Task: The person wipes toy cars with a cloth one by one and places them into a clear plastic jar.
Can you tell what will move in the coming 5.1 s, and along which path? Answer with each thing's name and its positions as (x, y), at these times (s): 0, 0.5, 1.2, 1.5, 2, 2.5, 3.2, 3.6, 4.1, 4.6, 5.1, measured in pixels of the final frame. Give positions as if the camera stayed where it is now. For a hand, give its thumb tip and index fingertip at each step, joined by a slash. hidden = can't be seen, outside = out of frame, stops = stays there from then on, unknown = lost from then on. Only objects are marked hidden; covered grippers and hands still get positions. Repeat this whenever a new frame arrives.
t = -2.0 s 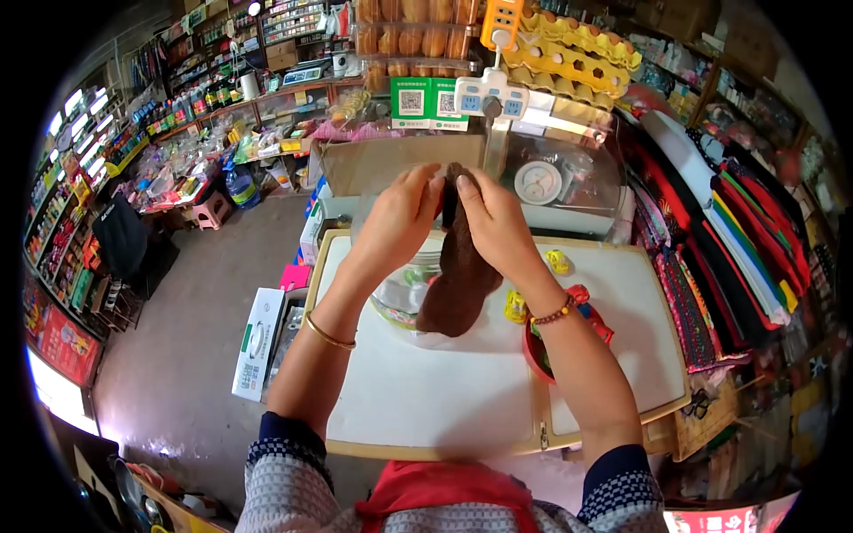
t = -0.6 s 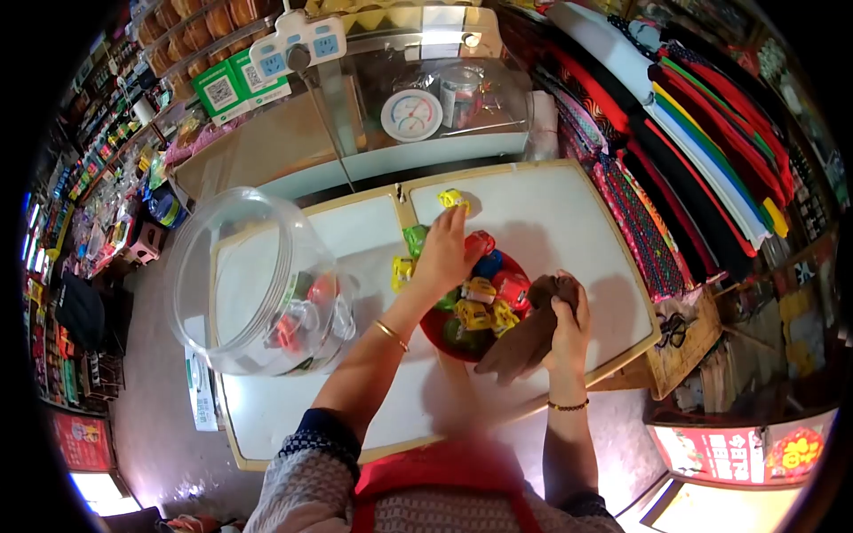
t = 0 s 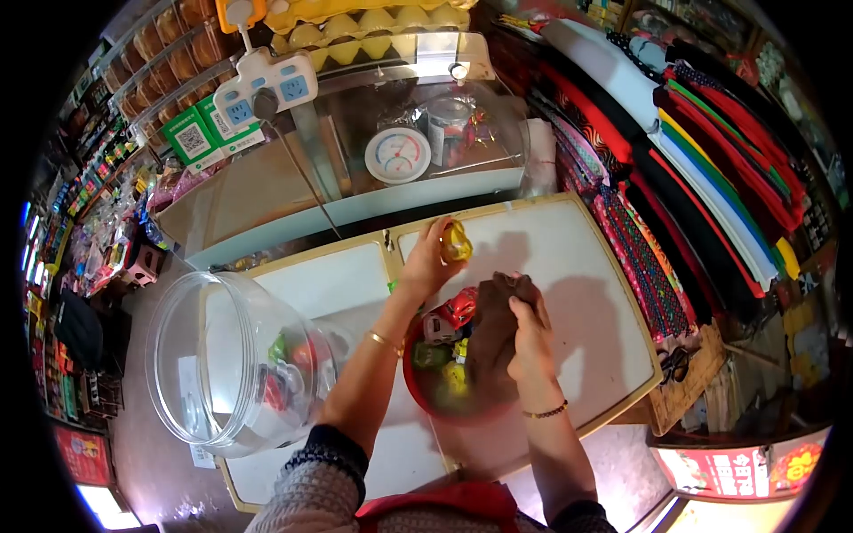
brown cloth: (497, 326) (501, 427) (346, 465) (405, 445) (380, 487) outside (335, 510) (482, 448) (464, 457) (422, 465) (359, 490)
yellow toy car: (456, 241) (481, 409) (433, 423) (414, 428) (399, 406) (381, 410) (279, 407) (242, 403) stops
yellow toy car: (456, 377) (456, 377) (456, 377) (456, 377) (456, 377) (456, 377) (456, 377) (456, 377) (450, 395) (367, 418) (362, 434)
left hand: (463, 266)/(446, 222) (463, 444)/(487, 393) (394, 460)/(375, 422) (394, 488)/(378, 448) (380, 502)/(354, 450) (329, 508)/(301, 497) (268, 482)/(240, 472) (462, 413)/(452, 374) (458, 420)/(451, 384) (333, 462)/(348, 393) (363, 490)/(359, 426)
right hand: (508, 301)/(509, 275) (514, 386)/(512, 349) (341, 464)/(334, 438) (394, 410)/(378, 395) (392, 448)/(353, 431) (304, 508)/(285, 486) (321, 481)/(307, 449) (504, 417)/(507, 392) (473, 436)/(474, 404) (420, 471)/(438, 434) (357, 513)/(344, 501)

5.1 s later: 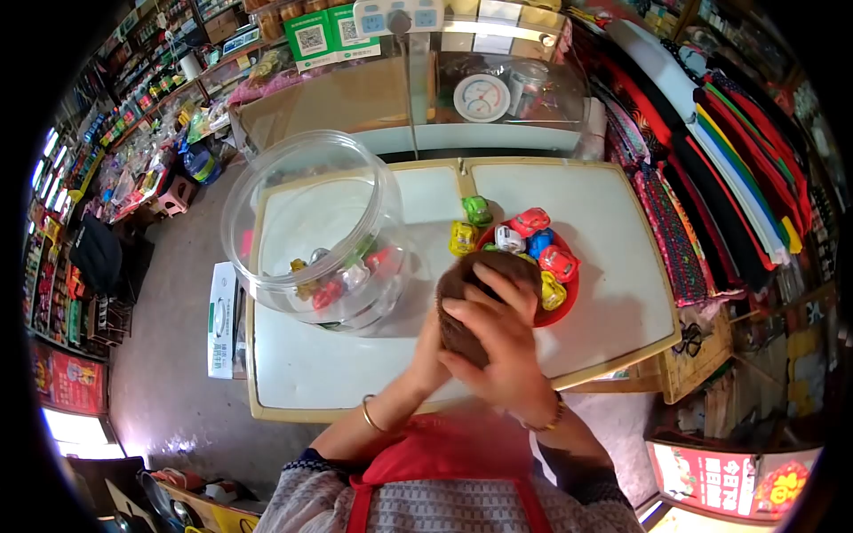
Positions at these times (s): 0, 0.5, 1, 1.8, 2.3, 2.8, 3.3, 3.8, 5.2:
brown cloth: (480, 300) (475, 277) (469, 291) (477, 331) (506, 331) (379, 304) (325, 225) (577, 313) (539, 306)
yellow toy car: (458, 284) (451, 299) (455, 305) (458, 311) (489, 316) (372, 231) (338, 249) (314, 262) (314, 262)
red toy car: (558, 263) (558, 263) (558, 263) (558, 263) (558, 263) (558, 263) (558, 263) (558, 263) (477, 264)
left hand: (472, 314)/(468, 261) (453, 313)/(457, 264) (455, 316)/(447, 267) (469, 321)/(453, 243) (499, 339)/(485, 279) (328, 292)/(279, 212) (229, 192)/(215, 163) (534, 252)/(532, 227) (460, 262)/(471, 225)
right hand: (462, 340)/(466, 308) (458, 324)/(459, 286) (471, 317)/(470, 279) (475, 306)/(470, 267) (510, 286)/(513, 268) (393, 238)/(387, 187) (289, 167)/(281, 150) (599, 277)/(604, 263) (541, 279)/(553, 248)

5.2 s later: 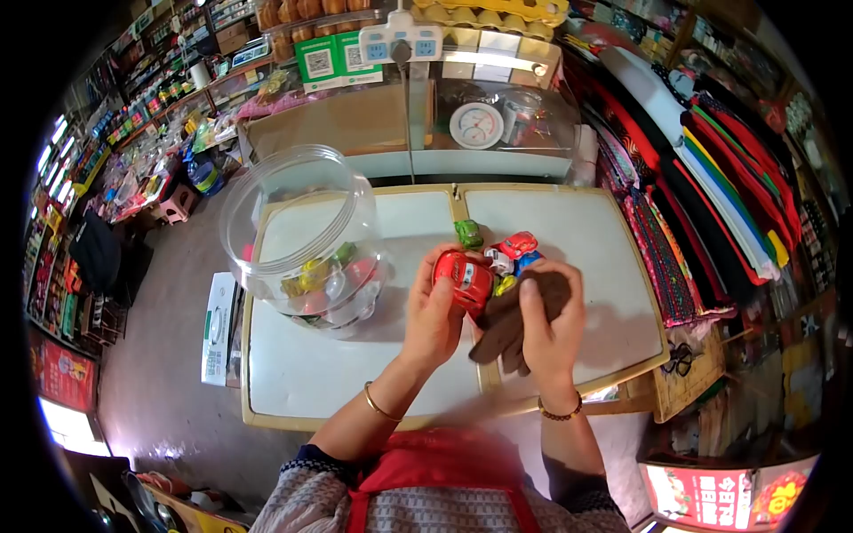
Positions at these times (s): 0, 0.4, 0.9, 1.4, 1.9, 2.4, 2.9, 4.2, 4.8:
brown cloth: (517, 317) (438, 304) (425, 315) (421, 327) (428, 334) (446, 324) (353, 255) (547, 305) (530, 304)
red toy car: (462, 280) (420, 275) (422, 314) (414, 283) (407, 277) (435, 274) (322, 199) (377, 246) (377, 246)
left hand: (445, 275)/(457, 243) (382, 265)/(424, 244) (384, 284)/(423, 255) (373, 282)/(417, 269) (331, 261)/(414, 238) (397, 273)/(421, 265) (298, 223)/(255, 184) (533, 248)/(527, 217) (522, 293)/(541, 253)
right hand: (519, 292)/(531, 263) (427, 340)/(405, 325) (422, 312)/(416, 275) (424, 326)/(416, 291) (425, 348)/(422, 309) (465, 298)/(459, 265) (349, 182)/(337, 157) (580, 274)/(560, 269) (542, 273)/(553, 250)

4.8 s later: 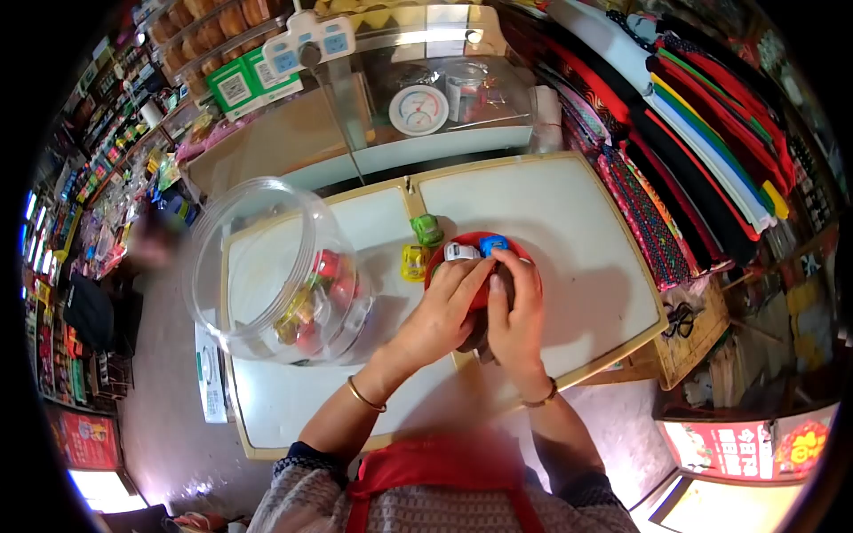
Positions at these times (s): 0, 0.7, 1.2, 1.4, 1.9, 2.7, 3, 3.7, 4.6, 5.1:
brown cloth: (485, 317) (425, 325) (422, 334) (418, 337) (419, 367) (433, 278) (467, 233) (471, 281) (423, 363) (478, 343)
red toy car: hidden hidden (420, 315) (439, 337) (438, 328) (295, 334) stops
green toy car: (426, 229) (426, 229) (426, 229) (426, 229) (426, 229) (428, 227) (429, 226) (422, 255) (443, 285) (454, 301)
left hand: (477, 302)/(490, 257) (390, 343)/(395, 283) (415, 358)/(405, 302) (422, 346)/(433, 317) (410, 378)/(391, 312) (391, 269)/(380, 230) (428, 222)/(401, 204) (423, 267)/(417, 233) (399, 338)/(426, 310) (445, 317)/(427, 303)
right hand: (495, 279)/(503, 250) (413, 369)/(396, 332) (413, 372)/(403, 350) (418, 348)/(405, 328) (444, 297)/(415, 286) (441, 189)/(422, 200) (442, 187)/(438, 202) (497, 235)/(489, 219) (432, 361)/(416, 330) (480, 318)/(473, 291)

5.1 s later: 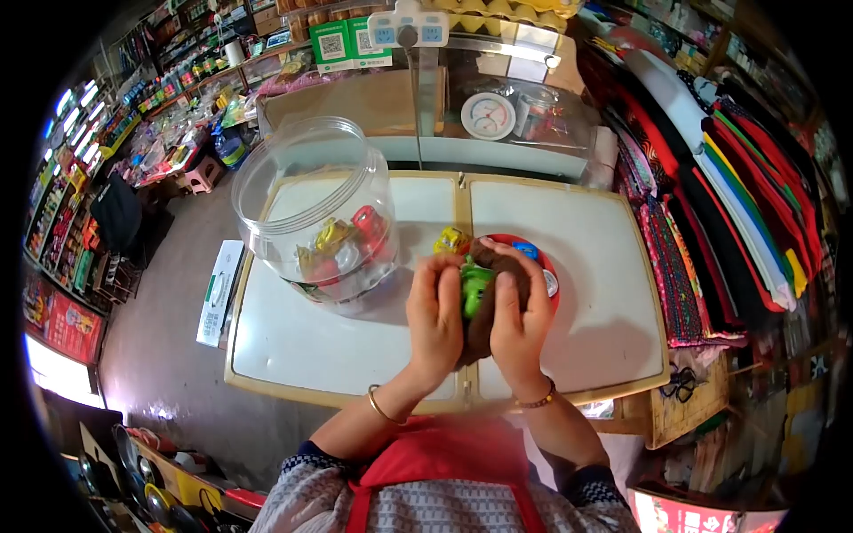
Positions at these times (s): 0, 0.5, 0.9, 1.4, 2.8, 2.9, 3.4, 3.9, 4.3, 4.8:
brown cloth: (490, 300) (464, 311) (363, 217) (384, 204) (515, 275) (493, 272) (511, 295) (501, 308) (502, 294) (422, 325)
green toy car: (475, 289) (445, 281) (320, 146) (345, 235) stops
yellow toy car: (452, 241) (452, 241) (452, 241) hidden (475, 252) (478, 254) (489, 266) (475, 283) (472, 280) (392, 198)
left hand: (467, 273)/(454, 259) (441, 266)/(450, 238) (315, 139)/(293, 120) (295, 135)/(270, 118) (450, 230)/(483, 220) (474, 256)/(486, 230) (484, 268)/(498, 246) (450, 260)/(469, 263) (494, 287)/(475, 224) (411, 218)/(352, 150)
right hand: (498, 278)/(499, 250) (477, 284)/(452, 254) (350, 134)/(336, 136) (404, 122)/(373, 129) (543, 251)/(533, 221) (491, 285)/(482, 253) (507, 285)/(511, 244) (501, 290)/(499, 263) (511, 284)/(488, 250) (406, 243)/(400, 187)

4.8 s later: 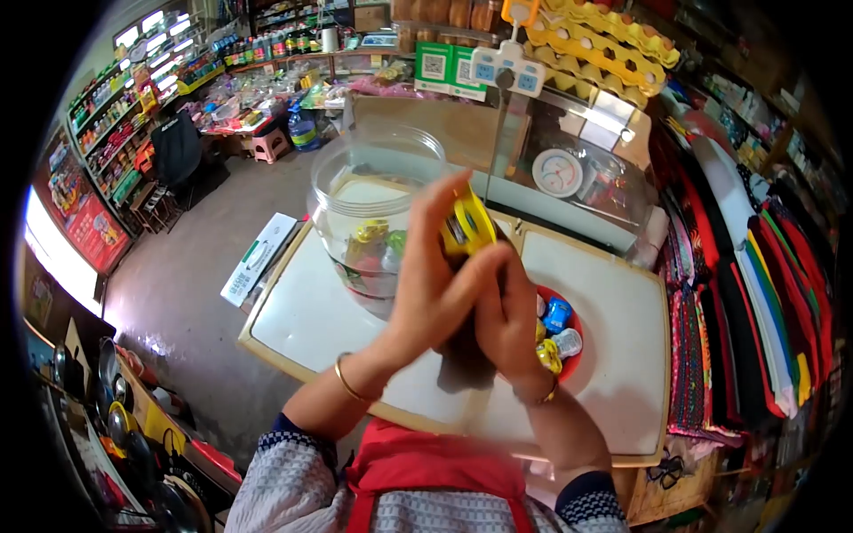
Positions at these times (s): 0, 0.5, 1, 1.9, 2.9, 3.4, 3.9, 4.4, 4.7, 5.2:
brown cloth: (469, 340) (404, 214) (419, 210) (568, 368) (561, 333) (520, 357) (538, 351) (510, 351) (492, 336) (439, 241)
yellow toy car: (467, 224) (384, 142) (394, 194) (414, 282) stops
yellow toy car: hidden hidden hidden (535, 331) (561, 285) (511, 278) (513, 304) (510, 299) (490, 247) (404, 195)
left hand: (489, 245)/(457, 172) (387, 144)/(352, 120) (404, 161)/(382, 186) (538, 342)/(544, 310) (570, 296)/(562, 242) (527, 287)/(528, 254) (521, 289)/(529, 283) (513, 286)/(495, 298) (498, 264)/(481, 245) (393, 177)/(382, 166)
right hand: (477, 265)/(484, 217) (400, 146)/(397, 136) (442, 139)/(423, 138) (608, 340)/(593, 331) (578, 300)/(592, 272) (532, 304)/(546, 261) (548, 296)/(546, 269) (528, 298)/(526, 271) (530, 243)/(512, 216) (481, 160)/(466, 137)

